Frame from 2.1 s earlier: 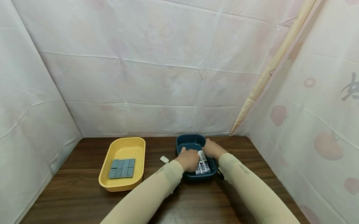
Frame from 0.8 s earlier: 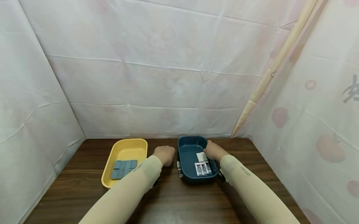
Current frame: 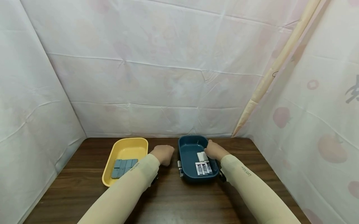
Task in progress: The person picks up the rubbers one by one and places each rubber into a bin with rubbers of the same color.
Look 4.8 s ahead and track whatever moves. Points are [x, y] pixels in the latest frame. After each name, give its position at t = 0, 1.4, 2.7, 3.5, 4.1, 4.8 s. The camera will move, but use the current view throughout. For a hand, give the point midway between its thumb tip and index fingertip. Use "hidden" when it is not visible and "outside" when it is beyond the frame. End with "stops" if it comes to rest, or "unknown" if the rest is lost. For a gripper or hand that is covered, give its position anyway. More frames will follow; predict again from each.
white rubber: hidden [187, 147] [199, 158] [196, 158] stops
left hand: [167, 161] [186, 150] [195, 162] [177, 153] [178, 172] [176, 173]

